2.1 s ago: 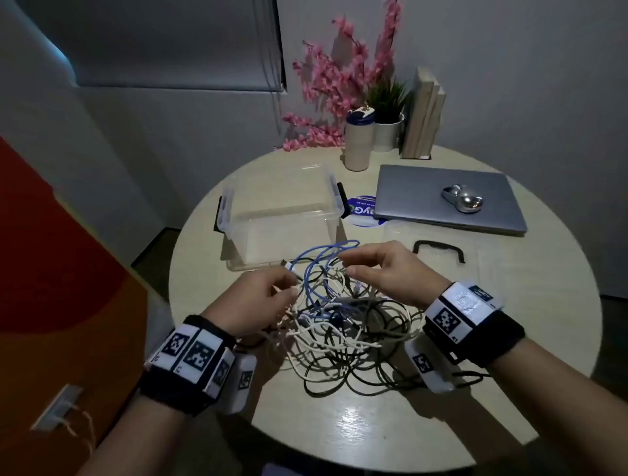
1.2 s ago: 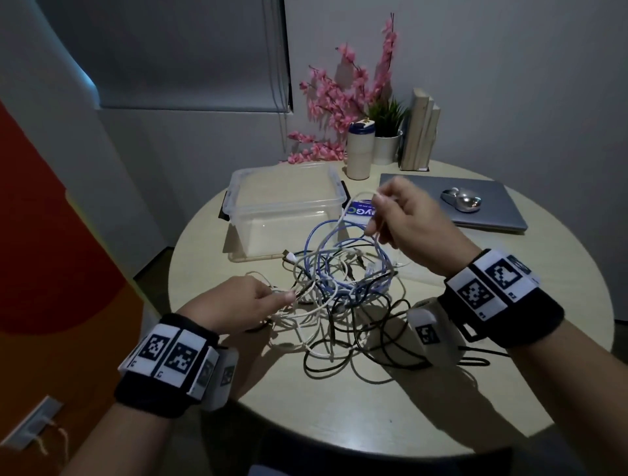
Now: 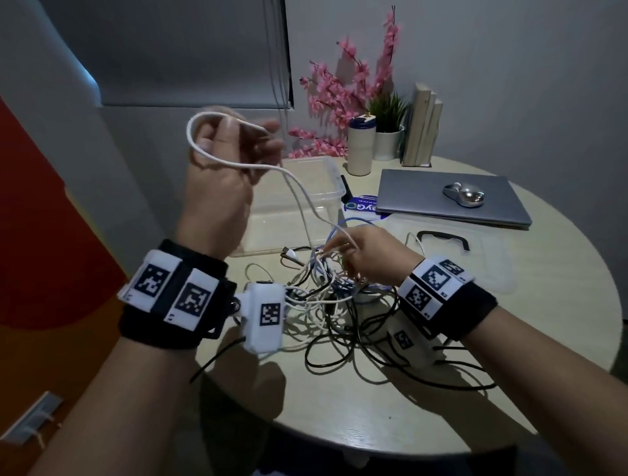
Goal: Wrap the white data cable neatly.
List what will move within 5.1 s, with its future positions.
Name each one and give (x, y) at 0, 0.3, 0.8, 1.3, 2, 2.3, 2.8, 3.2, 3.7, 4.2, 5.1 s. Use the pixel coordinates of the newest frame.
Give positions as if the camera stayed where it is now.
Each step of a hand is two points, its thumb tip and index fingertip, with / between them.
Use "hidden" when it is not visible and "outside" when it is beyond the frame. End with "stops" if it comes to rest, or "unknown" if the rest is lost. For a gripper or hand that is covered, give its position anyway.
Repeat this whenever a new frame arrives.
white data cable: (265, 167) (232, 211) (305, 173) (332, 162) (232, 221) (272, 243) (300, 249) (275, 258) (273, 252) (327, 326) (320, 278)
tangled pile of black, blue and white cables: (336, 304) (329, 299) (329, 299) (346, 291) (341, 281) (341, 283) (341, 283) (341, 283) (341, 283) (357, 287) (359, 283)
left hand: (231, 121)/(253, 125) (247, 175)/(266, 185) (284, 203)/(278, 195) (323, 222)/(330, 231) (288, 151)/(305, 163) (298, 200)/(320, 199) (311, 235)/(303, 252) (302, 163)/(317, 180) (310, 166)/(322, 185) (366, 297)/(353, 308) (363, 231)/(360, 243)
right hand: (344, 248)/(324, 250) (315, 251)/(306, 238) (326, 194)/(320, 208) (360, 104)/(348, 115) (328, 230)/(325, 207) (342, 210)/(341, 216) (330, 212)/(334, 204) (338, 216)/(328, 215) (358, 191)/(335, 174) (377, 281)/(372, 277) (388, 264)/(389, 264)

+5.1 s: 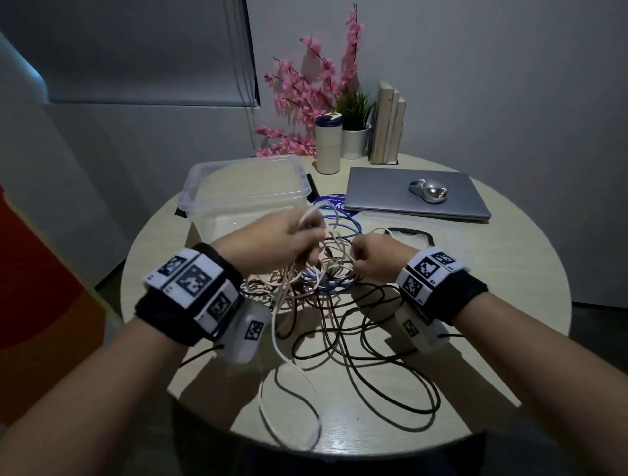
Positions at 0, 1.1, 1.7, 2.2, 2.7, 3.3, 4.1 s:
white data cable: (286, 280) (275, 192) (301, 221) (289, 182) (309, 214) (308, 189) (283, 202)
tangled pile of black, blue and white cables: (326, 284) (305, 284) stops
left hand: (325, 231)/(322, 243) (252, 201)/(253, 204) (296, 229)/(296, 249) (271, 194)/(278, 210) (312, 244)/(311, 264) (293, 225)/(295, 240) (264, 191)/(265, 199)
right hand: (355, 262)/(356, 262) (320, 220)/(309, 216) (341, 191)/(315, 174) (306, 178)/(301, 206) (309, 189)/(297, 202) (328, 156)/(319, 183) (287, 216)/(296, 250)

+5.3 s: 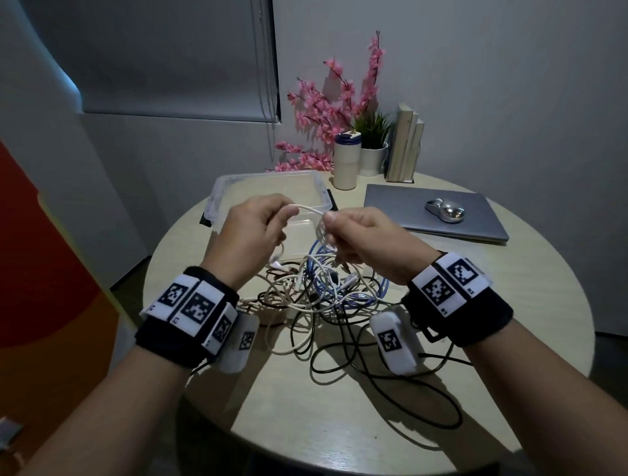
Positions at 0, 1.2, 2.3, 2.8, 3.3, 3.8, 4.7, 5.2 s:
white data cable: (316, 214) (324, 225) (324, 224) (338, 209) (341, 211) (330, 223) (324, 225) (321, 222)
left hand: (295, 205)/(299, 214) (292, 212)/(290, 220) (314, 235)/(310, 234) (322, 316)/(306, 303) (309, 271)/(299, 280) (268, 217)/(269, 227) (327, 241)/(331, 241) (349, 288)/(343, 274)
right hand: (321, 213)/(326, 245) (333, 203)/(329, 220) (336, 209)/(332, 220) (357, 191)/(350, 199) (363, 194)/(353, 203) (349, 205)/(340, 216) (341, 212)/(332, 219) (340, 206)/(331, 216)

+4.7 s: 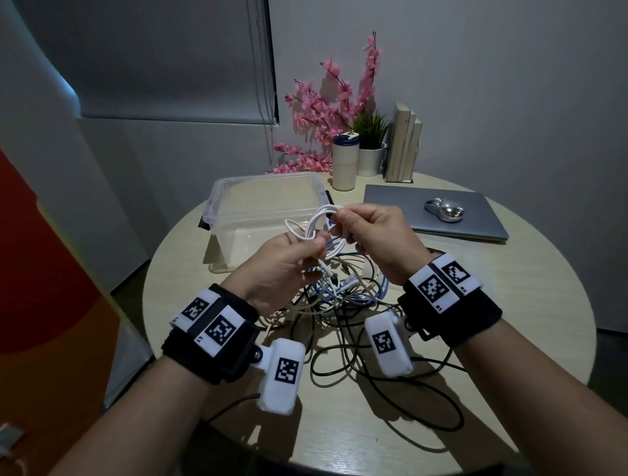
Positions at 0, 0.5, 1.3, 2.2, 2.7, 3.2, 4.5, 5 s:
white data cable: (322, 227) (318, 224) (321, 232) (316, 243) (313, 257) (308, 245) (328, 260) (322, 270)
left hand: (325, 243)/(329, 243) (347, 289)/(342, 276) (315, 240)/(312, 225) (294, 224)/(308, 224) (309, 225)/(318, 245) (296, 221)/(300, 239) (308, 227)/(334, 254) (313, 245)/(324, 252)
right hand: (339, 213)/(330, 220) (337, 208)/(329, 218) (337, 220)/(329, 229) (332, 236)/(326, 239) (319, 246)/(320, 236) (308, 247)/(309, 242) (330, 243)/(328, 231) (324, 256)/(334, 242)

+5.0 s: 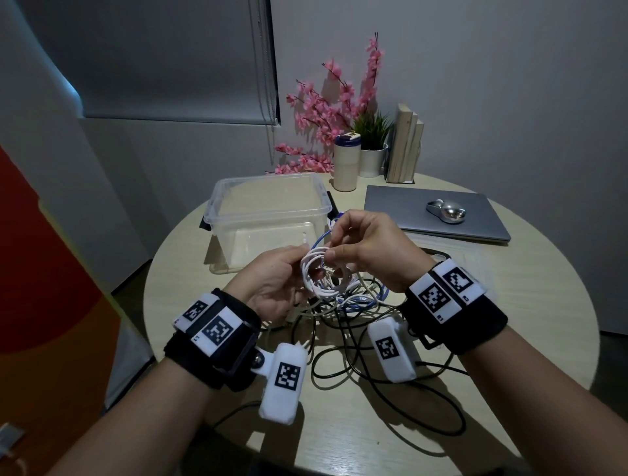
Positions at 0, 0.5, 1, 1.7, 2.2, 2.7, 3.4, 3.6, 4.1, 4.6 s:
white data cable: (324, 271) (326, 261) (330, 268) (318, 276) (313, 278) (331, 285) (327, 275) (324, 268) (313, 261) (315, 264)
left hand: (315, 246)/(326, 253) (291, 221)/(305, 228) (325, 264)/(314, 261) (312, 250)/(315, 244) (301, 241)/(304, 238) (330, 274)/(333, 275) (316, 268)/(316, 255) (311, 266)/(311, 260) (296, 256)/(291, 254) (305, 251)/(303, 252)
right hand: (326, 257)/(336, 243) (336, 250)/(348, 239) (333, 252)/(343, 243) (321, 261)/(332, 248) (315, 265)/(327, 251) (340, 263)/(334, 246) (326, 252)/(329, 244) (329, 242)/(340, 233) (334, 240)/(338, 236) (328, 242)/(323, 240)

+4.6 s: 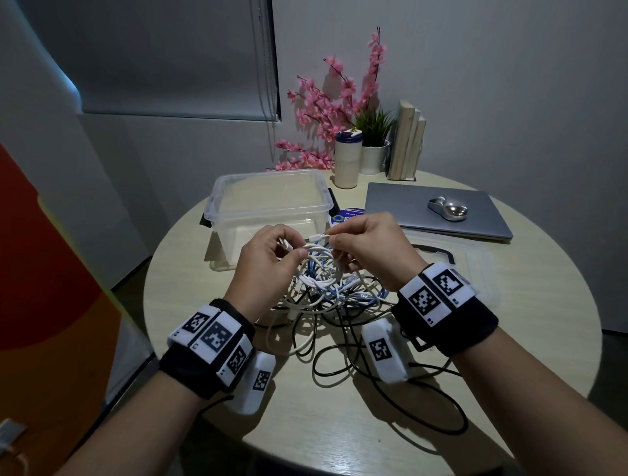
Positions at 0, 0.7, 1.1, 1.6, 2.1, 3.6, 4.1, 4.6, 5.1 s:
white data cable: (317, 261) (317, 260) (316, 263) (322, 275) (322, 278) (323, 272) (320, 273) (314, 275) (324, 279)
left hand: (306, 248)/(305, 249) (305, 241)/(305, 238) (305, 240)/(304, 241) (303, 254)/(310, 255) (309, 256)/(311, 255) (319, 260)/(310, 231) (303, 239)/(312, 240) (290, 242)/(286, 247) (318, 261)/(319, 258)
right hand: (330, 239)/(324, 237) (334, 239)/(324, 241) (319, 233)/(310, 239) (325, 248)/(318, 253) (329, 253)/(319, 258) (322, 253)/(319, 249) (320, 257)/(315, 248) (314, 266)/(311, 264) (315, 259)/(317, 265)

